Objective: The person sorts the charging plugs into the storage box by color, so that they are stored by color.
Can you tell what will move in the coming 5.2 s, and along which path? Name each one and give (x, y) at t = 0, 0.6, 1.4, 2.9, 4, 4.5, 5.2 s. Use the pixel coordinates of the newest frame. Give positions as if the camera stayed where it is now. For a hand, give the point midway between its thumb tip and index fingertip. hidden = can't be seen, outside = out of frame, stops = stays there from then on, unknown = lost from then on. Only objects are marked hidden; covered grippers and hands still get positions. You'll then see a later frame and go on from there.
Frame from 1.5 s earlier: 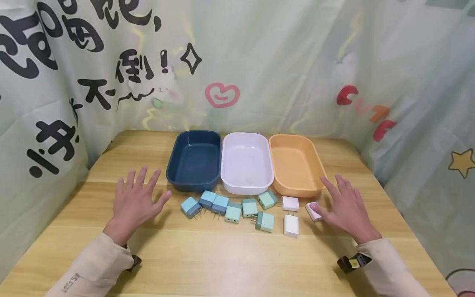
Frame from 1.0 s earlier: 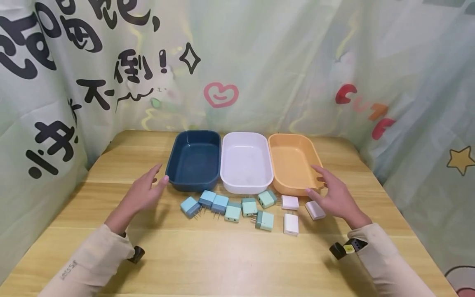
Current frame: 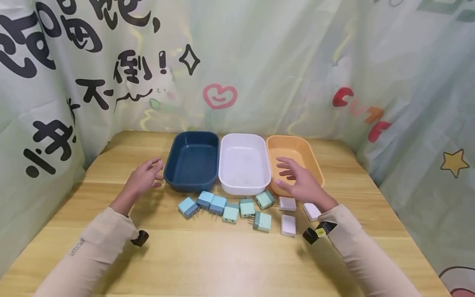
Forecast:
left hand: (164, 159) (162, 158) (166, 159) (170, 169) stops
right hand: (279, 171) (257, 173) (230, 179) (195, 202) (192, 210) (190, 212) (188, 208)

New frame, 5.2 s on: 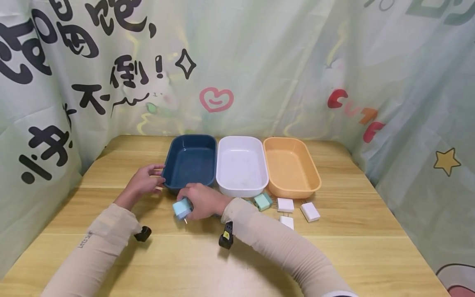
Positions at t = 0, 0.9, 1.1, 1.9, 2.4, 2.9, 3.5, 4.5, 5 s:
blue charging plug: (182, 209) (183, 195) (184, 191) (189, 172) (191, 165) (192, 162) (193, 162) (186, 166) (186, 166)
right hand: (185, 211) (186, 197) (186, 194) (191, 176) (194, 167) (196, 164) (197, 164) (209, 168) (217, 180)

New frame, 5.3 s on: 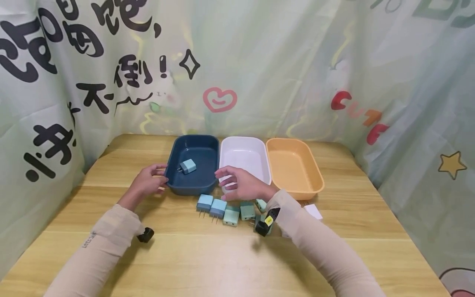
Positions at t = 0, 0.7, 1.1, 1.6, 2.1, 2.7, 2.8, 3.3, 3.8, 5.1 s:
blue charging plug: (218, 209) (218, 209) (218, 209) (218, 209) (218, 208) (217, 206) (217, 206) (214, 200) (212, 193) (207, 176)
right hand: (220, 189) (225, 204) (226, 207) (221, 209) (219, 209) (219, 208) (218, 208) (217, 203) (216, 197) (211, 179)

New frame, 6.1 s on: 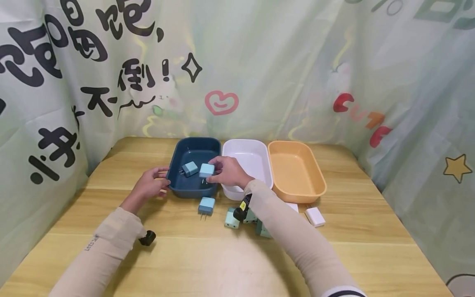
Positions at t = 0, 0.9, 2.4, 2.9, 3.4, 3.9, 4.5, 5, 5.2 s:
blue charging plug: (206, 171) (204, 167) (206, 185) stops
right hand: (211, 173) (208, 169) (210, 174) (212, 187) (213, 206) (211, 207) (212, 211) stops

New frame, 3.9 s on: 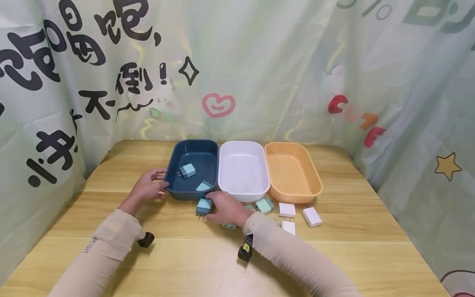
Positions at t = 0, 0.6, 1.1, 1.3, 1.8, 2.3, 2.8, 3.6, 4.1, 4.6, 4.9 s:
blue charging plug: (204, 207) (204, 208) (202, 209) (201, 207) (196, 195) (194, 183) (194, 173) (193, 167) (191, 169) (180, 187) (180, 187)
right hand: (208, 208) (209, 212) (208, 213) (206, 211) (202, 198) (199, 187) (198, 176) (199, 170) (198, 170) (205, 171) (210, 174)

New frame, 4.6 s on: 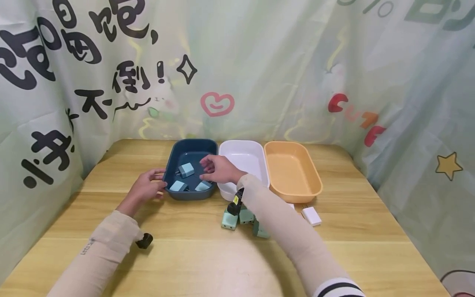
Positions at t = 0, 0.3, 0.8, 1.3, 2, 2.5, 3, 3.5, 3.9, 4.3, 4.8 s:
green charging plug: (260, 229) (260, 229) (260, 229) (260, 229) (260, 229) (260, 229) (261, 227) (261, 226) (262, 223) (261, 216) (258, 203)
right hand: (203, 171) (208, 174) (225, 181) (245, 193) (262, 215) (269, 226) (268, 232) (269, 230) (270, 226) (269, 219) (266, 207)

